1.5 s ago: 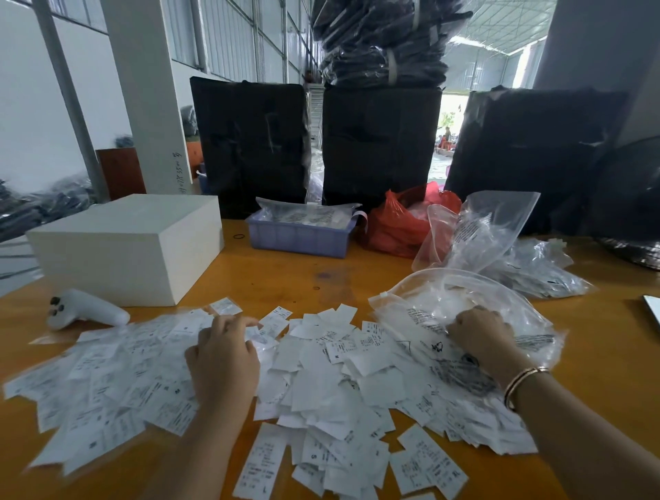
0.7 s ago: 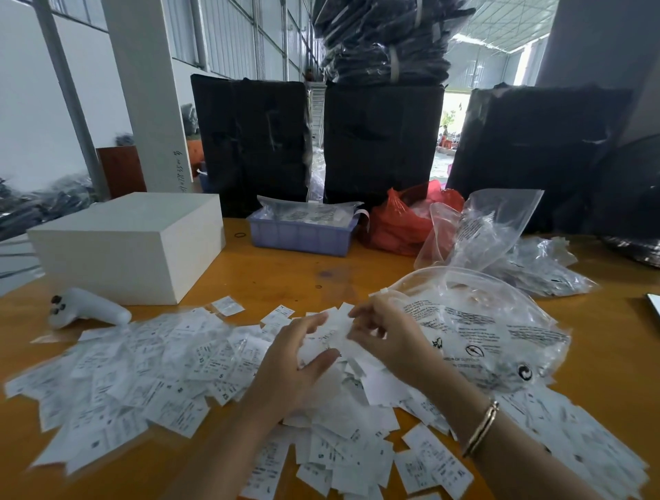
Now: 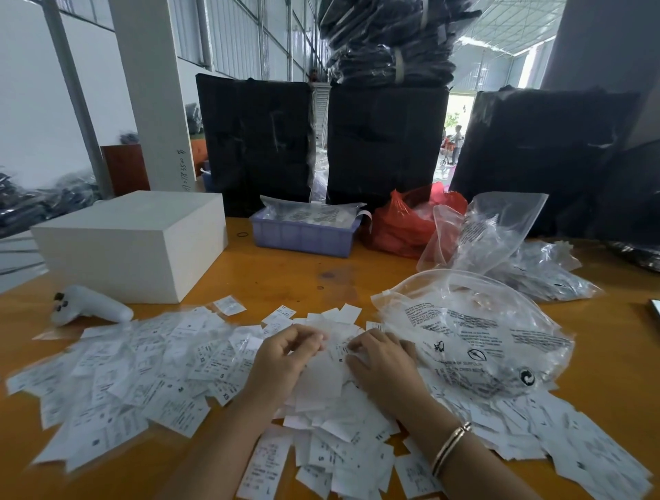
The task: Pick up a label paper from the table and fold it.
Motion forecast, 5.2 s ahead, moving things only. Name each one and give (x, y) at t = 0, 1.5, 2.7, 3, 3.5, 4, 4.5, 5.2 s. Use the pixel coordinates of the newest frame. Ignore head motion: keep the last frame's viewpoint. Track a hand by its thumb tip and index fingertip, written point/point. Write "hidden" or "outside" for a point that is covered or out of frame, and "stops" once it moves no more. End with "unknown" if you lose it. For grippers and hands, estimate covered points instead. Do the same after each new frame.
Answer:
white printed label paper: hidden (348, 333) (373, 319) (363, 326) (367, 326) (363, 326) (368, 322) (356, 328)
left hand: (318, 335)/(328, 335) (327, 343)/(326, 330) (333, 341)/(337, 351) (331, 339)/(336, 349) (323, 333)/(328, 342) (326, 334)/(331, 343) (327, 335)/(332, 344) (329, 347)/(331, 337)
right hand: (349, 348)/(346, 337) (350, 336)/(346, 344) (360, 326)/(363, 332) (348, 330)/(356, 342) (357, 324)/(353, 341) (355, 325)/(353, 337) (362, 320)/(354, 335) (346, 335)/(345, 339)

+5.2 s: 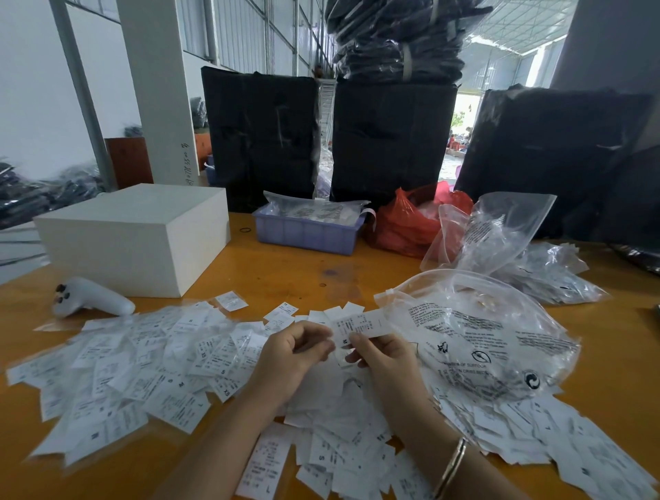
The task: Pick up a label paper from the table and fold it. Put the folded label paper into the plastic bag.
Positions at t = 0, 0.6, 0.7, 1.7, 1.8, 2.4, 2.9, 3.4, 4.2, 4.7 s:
small clear plastic bag: (328, 359) (328, 357) (328, 357) (337, 343) (335, 346) (259, 328) hidden hidden hidden hidden
white printed label paper: (360, 327) (369, 319) (369, 319) (346, 333) (337, 341) (259, 328) hidden hidden hidden hidden
small clear plastic bag: hidden hidden hidden hidden hidden hidden hidden hidden (449, 283) (334, 343)
left hand: (331, 345)/(334, 335) (333, 338)/(335, 328) (333, 338)/(336, 329) (337, 339)/(335, 335) (338, 340)/(336, 337) (268, 323)/(263, 309) (276, 333)/(271, 316) (334, 348)/(343, 345) (323, 327)/(329, 320) (331, 344)/(333, 345)
right hand: (349, 333)/(348, 338) (356, 325)/(353, 333) (356, 325)/(352, 332) (362, 329)/(359, 322) (349, 339)/(343, 334) (412, 302)/(402, 288) (463, 328)/(460, 333) (470, 303)/(473, 319) (448, 279)/(447, 293) (339, 325)/(337, 334)

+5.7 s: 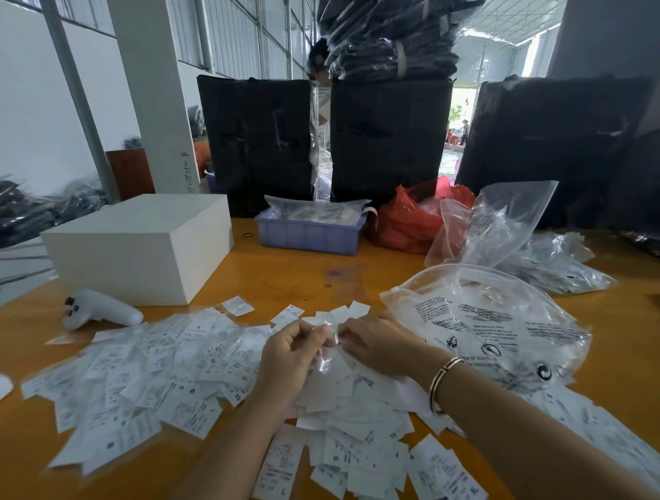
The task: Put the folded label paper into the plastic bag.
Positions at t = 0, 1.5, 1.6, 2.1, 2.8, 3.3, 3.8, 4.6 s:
small clear plastic bag: (326, 353) (320, 355) (319, 355) (317, 339) (324, 337) (336, 337) (336, 353) (257, 339)
white printed label paper: hidden (359, 359) (358, 352) (355, 326) (347, 341) (344, 337) (338, 353) (257, 339)
left hand: (325, 325)/(331, 340) (312, 319)/(308, 306) (313, 318)/(306, 305) (322, 323)/(316, 308) (327, 325)/(321, 310) (332, 334)/(320, 310) (356, 352)/(336, 318) (255, 339)/(245, 310)
right hand: (342, 335)/(338, 337) (348, 356)/(359, 352) (352, 346)/(363, 347) (362, 327)/(364, 330) (348, 341)/(347, 341) (361, 339)/(359, 338) (349, 353)/(344, 354) (468, 321)/(482, 327)

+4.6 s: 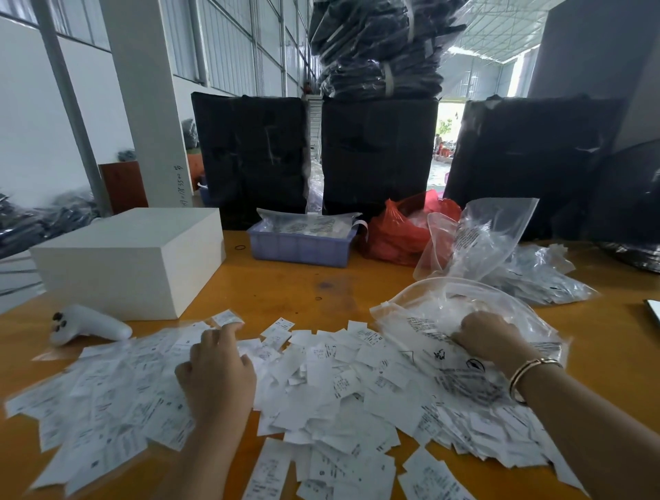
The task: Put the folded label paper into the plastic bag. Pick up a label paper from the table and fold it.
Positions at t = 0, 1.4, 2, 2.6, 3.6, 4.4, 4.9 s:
small clear plastic bag: hidden (411, 300) (335, 341) (312, 367) (328, 366) (337, 368) (338, 363)
white printed label paper: hidden hidden hidden hidden (349, 352) (359, 340) (359, 351)
left hand: (244, 354)/(234, 324) (317, 355)/(331, 350) (316, 346)/(318, 351) (310, 352)/(309, 334) (330, 351)/(334, 344) (348, 371)/(338, 359) (339, 364)/(335, 363)
right hand: (454, 332)/(468, 339) (411, 295)/(413, 290) (359, 337)/(352, 331) (372, 346)/(371, 363) (354, 350)/(347, 349) (365, 348)/(375, 315) (365, 359)/(362, 331)

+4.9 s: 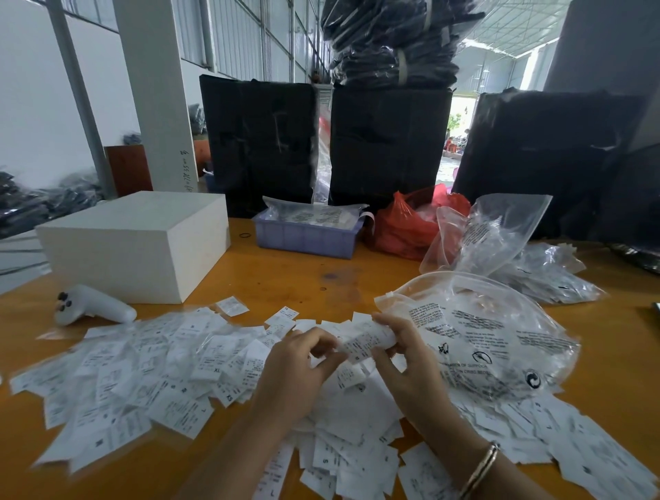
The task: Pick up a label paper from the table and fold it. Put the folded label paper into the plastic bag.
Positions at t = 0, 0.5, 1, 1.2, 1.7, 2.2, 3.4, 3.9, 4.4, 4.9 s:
small clear plastic bag: (345, 353) (353, 348) (281, 342) (253, 356) (242, 365) stops
white printed label paper: (367, 341) (355, 344) (281, 342) (253, 356) (242, 365) stops
small clear plastic bag: hidden hidden hidden hidden hidden hidden (344, 354) (310, 341) (321, 347) (339, 356)
left hand: (346, 354)/(342, 352) (346, 350)/(345, 348) (280, 319)/(280, 309) (237, 337)/(236, 319) (337, 367)/(348, 358) (341, 370)/(352, 367) (335, 345)/(343, 349) (312, 336)/(305, 321) (322, 333)/(328, 333) (344, 346)/(344, 342)
right hand: (372, 351)/(371, 322) (370, 345)/(368, 335) (361, 353)/(349, 340) (370, 349)/(354, 340) (463, 316)/(467, 317) (471, 319)/(466, 329) (357, 355)/(348, 344) (347, 370)/(342, 365) (389, 348)/(372, 336) (366, 344)/(363, 343)

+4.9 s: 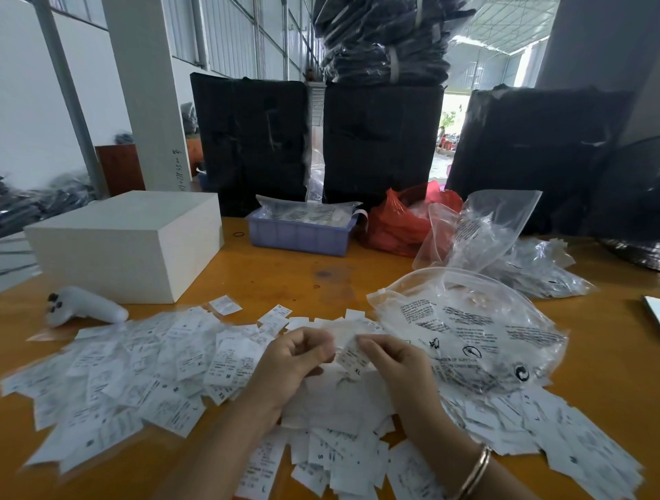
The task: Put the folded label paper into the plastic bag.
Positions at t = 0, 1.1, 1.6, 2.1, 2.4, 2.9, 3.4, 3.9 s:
small clear plastic bag: (330, 353) (336, 372) (333, 365) (331, 359) (333, 360) (330, 361) stops
white printed label paper: (353, 350) (379, 327) (359, 338) (358, 341) (355, 345) (353, 355) (363, 341) (355, 358)
left hand: (334, 342)/(335, 339) (348, 357)/(345, 352) (342, 348)/(339, 345) (333, 340)/(333, 334) (339, 348)/(337, 337) (330, 341)/(330, 338) (335, 344)/(329, 331) (338, 346)/(336, 332)
right hand: (357, 341)/(353, 339) (377, 329)/(384, 307) (365, 338)/(366, 319) (367, 341)/(365, 318) (357, 346)/(358, 323) (349, 351)/(351, 346) (360, 343)/(366, 342) (345, 358)/(348, 355)

